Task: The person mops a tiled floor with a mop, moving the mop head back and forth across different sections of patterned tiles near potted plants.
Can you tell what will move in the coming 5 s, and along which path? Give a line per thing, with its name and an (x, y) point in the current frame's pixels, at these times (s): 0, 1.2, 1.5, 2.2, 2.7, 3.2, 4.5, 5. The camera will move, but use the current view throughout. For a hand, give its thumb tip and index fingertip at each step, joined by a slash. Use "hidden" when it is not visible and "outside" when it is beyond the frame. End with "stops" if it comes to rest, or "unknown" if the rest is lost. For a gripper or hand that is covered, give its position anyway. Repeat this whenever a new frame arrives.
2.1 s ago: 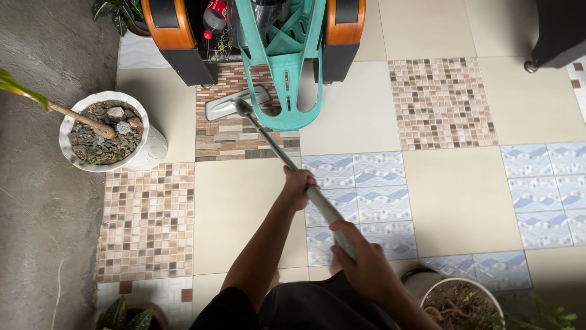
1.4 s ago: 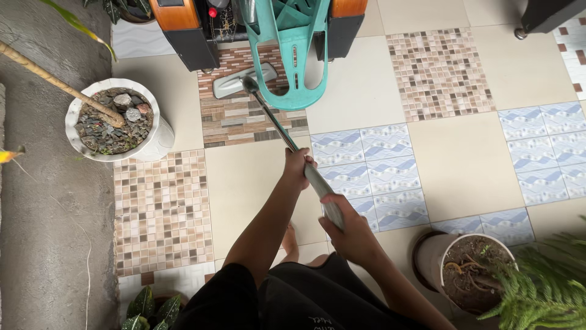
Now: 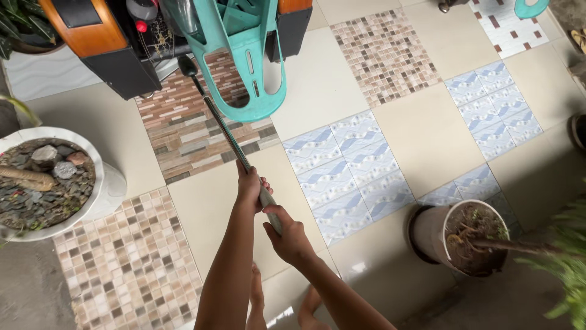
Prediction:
flat spray mop with white handle: (229, 138) (235, 163) (226, 154) (217, 169) (188, 167) (179, 175) (202, 196) (230, 218)
left hand: (254, 169)/(250, 161) (255, 207)/(239, 192) (241, 194)/(227, 179) (225, 223)/(214, 207) (188, 221)/(178, 199) (170, 224)/(163, 204) (219, 226)/(212, 217) (250, 244)/(240, 235)
right hand: (266, 226)/(268, 211) (254, 275)/(260, 259) (232, 263)/(239, 246) (212, 296)/(216, 282) (152, 294)/(163, 276) (278, 291)/(279, 292) (192, 327)/(201, 303) outside/(255, 317)

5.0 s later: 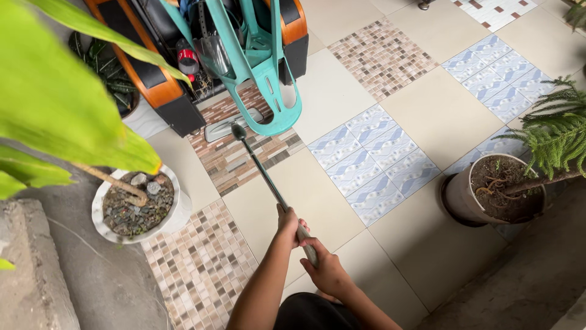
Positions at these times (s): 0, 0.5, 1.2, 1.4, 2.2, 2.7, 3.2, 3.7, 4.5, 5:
flat spray mop with white handle: (271, 186) (338, 198) (359, 188) (358, 182) (396, 129) (408, 106) (415, 73) (423, 56) (415, 1) outside
left hand: (290, 210)/(282, 209) (380, 221)/(355, 219) (404, 213)/(377, 211) (394, 207)/(373, 204) (436, 142)/(431, 152) (440, 115)/(432, 128) (446, 77)/(428, 94) (454, 57)/(435, 73) outside outside
right hand: (302, 262)/(304, 245) (415, 282)/(415, 259) (438, 272)/(436, 246) (426, 262)/(426, 241) (501, 174)/(488, 153) (506, 133)/(493, 122) (521, 82)/(503, 71) (526, 61)/(505, 54) outside outside

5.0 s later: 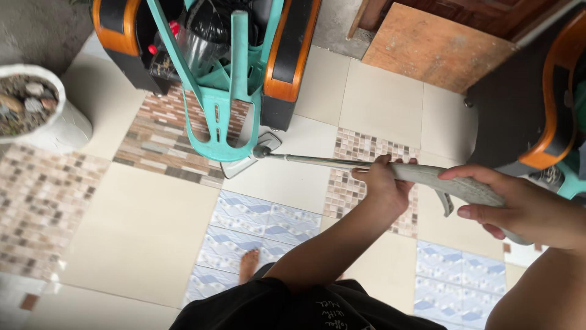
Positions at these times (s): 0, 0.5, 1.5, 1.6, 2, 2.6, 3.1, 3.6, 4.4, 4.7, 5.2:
flat spray mop with white handle: (337, 163) (357, 169) (354, 182) (345, 182) (295, 183) (228, 185) (201, 164) (170, 167) (160, 142) (119, 158) (75, 174)
left hand: (386, 153)/(386, 156) (392, 167)/(363, 175) (400, 172)/(377, 185) (383, 170)/(361, 182) (317, 174)/(302, 189) (259, 182)/(250, 197) (238, 144)/(229, 159) (215, 137)/(207, 155) (188, 119)/(187, 137) (153, 139)/(152, 155) (120, 140)/(122, 156)
right hand: (454, 215)/(446, 187) (496, 219)/(456, 182) (524, 189)/(464, 167) (503, 195)/(445, 169) (402, 206)/(376, 178) (319, 196)/(304, 179) (294, 154)/(279, 137) (267, 134)/(244, 120) (239, 79)/(211, 77) (196, 110)/(174, 104) (153, 103)/(127, 103)

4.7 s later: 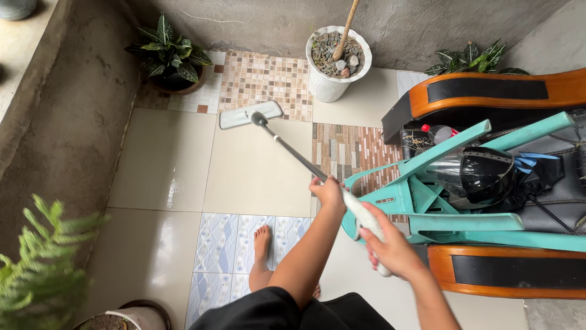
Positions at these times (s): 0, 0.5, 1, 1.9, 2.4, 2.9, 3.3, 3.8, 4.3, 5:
flat spray mop with white handle: (305, 163) (287, 136) (260, 121) (235, 126) (224, 120) (194, 109) (199, 106) (206, 117) (194, 117) (225, 125)
left hand: (332, 176)/(319, 176) (324, 153)/(312, 156) (292, 137)/(295, 140) (270, 144)/(273, 148) (263, 136)/(271, 140) (224, 126)/(235, 129) (226, 118)/(241, 118) (237, 130)/(251, 131) (226, 127)/(233, 132) (255, 125)/(264, 127)
right hand: (359, 232)/(361, 205) (353, 194)/(351, 167) (317, 178)/(313, 146) (298, 177)/(291, 150) (302, 160)/(294, 135) (257, 150)/(250, 126) (271, 132)/(269, 107) (278, 145)/(282, 123) (262, 148)/(254, 120) (316, 140)/(306, 109)

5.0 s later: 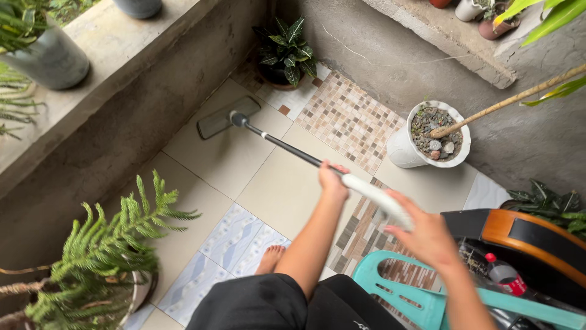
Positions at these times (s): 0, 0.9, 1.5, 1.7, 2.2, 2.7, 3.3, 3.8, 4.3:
flat spray mop with white handle: (299, 154) (282, 154) (305, 169) (282, 163) (311, 173) (286, 177) (270, 181) (281, 192) (316, 196)
left hand: (324, 161)/(331, 167) (293, 164)/(307, 165) (326, 175)/(336, 181) (300, 172)/(308, 180) (343, 176)/(355, 182) (315, 183)/(326, 189) (293, 189)/(306, 194) (304, 193)/(319, 199) (342, 195)/(367, 200)
right hand: (383, 229)/(389, 192) (349, 219)/(350, 188) (389, 240)/(385, 203) (347, 238)/(347, 207) (416, 233)/(408, 200) (379, 248)/(374, 212) (347, 254)/(343, 219) (369, 264)/(363, 226) (421, 269)/(414, 227)

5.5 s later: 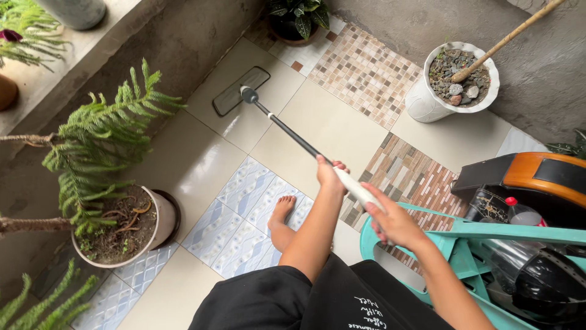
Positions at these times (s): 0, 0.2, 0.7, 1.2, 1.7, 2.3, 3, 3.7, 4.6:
flat spray mop with white handle: (299, 139) (308, 145) (302, 154) (285, 155) (259, 153) (265, 154) (285, 149) (293, 172) (249, 190)
left hand: (317, 157)/(334, 163) (330, 163)/(345, 167) (326, 165)/(343, 171) (315, 163)/(325, 167) (284, 156)/(298, 156) (295, 150)/(311, 149) (312, 142)/(332, 139) (314, 158)/(333, 154) (267, 179)/(282, 176)
right hand: (369, 205)/(365, 185) (388, 208)/(381, 189) (391, 209)/(383, 186) (372, 221)/(367, 192) (330, 205)/(326, 175) (355, 189)/(346, 162) (399, 162)/(386, 139) (404, 182)/(386, 160) (338, 216)/(321, 194)

